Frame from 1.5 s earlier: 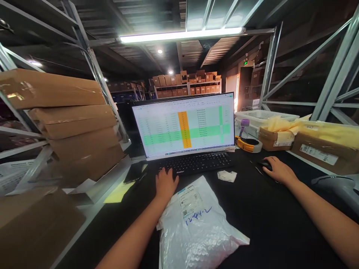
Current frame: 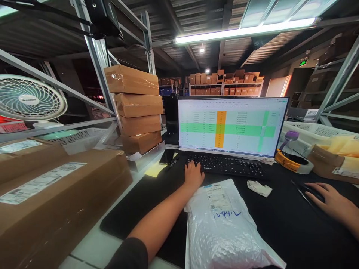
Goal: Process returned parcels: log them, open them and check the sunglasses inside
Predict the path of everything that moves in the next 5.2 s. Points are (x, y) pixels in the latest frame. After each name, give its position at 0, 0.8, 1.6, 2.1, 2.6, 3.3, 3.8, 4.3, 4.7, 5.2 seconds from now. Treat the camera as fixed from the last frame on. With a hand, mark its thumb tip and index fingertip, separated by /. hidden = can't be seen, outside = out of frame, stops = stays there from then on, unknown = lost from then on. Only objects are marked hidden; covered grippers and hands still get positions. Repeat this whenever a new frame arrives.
white bubble mailer: (225, 228) (225, 228) (275, 239) outside (212, 230) (190, 246) (190, 246) (187, 243) (188, 231) (190, 225)
black marker pen: (172, 164) (172, 164) hidden hidden hidden (173, 163) (224, 183) (257, 204) (241, 229) (244, 232)
black marker cap: hidden hidden hidden hidden hidden hidden (205, 192) outside outside outside
left hand: (202, 173)/(199, 164) (200, 170)/(199, 163) (225, 168)/(215, 168) unknown
right hand: (307, 191)/(303, 185) (309, 190)/(308, 183) (275, 205)/(268, 191) outside/(278, 241) (289, 248)/(280, 238) (233, 197)/(231, 194) (211, 202)/(207, 193) (227, 204)/(220, 213) (210, 222)/(217, 240) (212, 224)/(219, 247)

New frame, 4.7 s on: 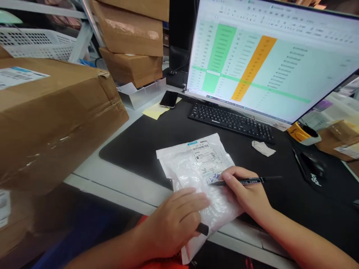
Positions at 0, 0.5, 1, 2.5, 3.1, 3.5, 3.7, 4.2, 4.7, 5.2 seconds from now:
white bubble mailer: (201, 179) (201, 173) (202, 173) (204, 174) (201, 177) (201, 175) (202, 173) stops
black marker pen: (247, 181) (248, 181) (246, 179) (260, 173) (256, 183) (253, 175) (249, 174) stops
right hand: (223, 173)/(223, 186) (222, 175)/(224, 192) (223, 174)/(225, 190) (237, 164)/(234, 179) (231, 172)/(228, 182) (233, 165)/(229, 179) (228, 166)/(226, 180) (230, 166)/(229, 181) stops

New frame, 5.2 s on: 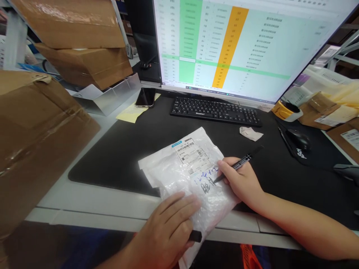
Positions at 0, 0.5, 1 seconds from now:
white bubble mailer: (188, 176) (192, 197) (192, 197)
black marker pen: (238, 164) (263, 186) (254, 210)
black marker cap: (195, 236) (181, 202) (188, 218)
left hand: (190, 239)/(193, 232) (177, 211)/(182, 204) (187, 226)/(191, 217)
right hand: (217, 161)/(219, 178) (227, 188)/(233, 187) (216, 221)/(227, 216)

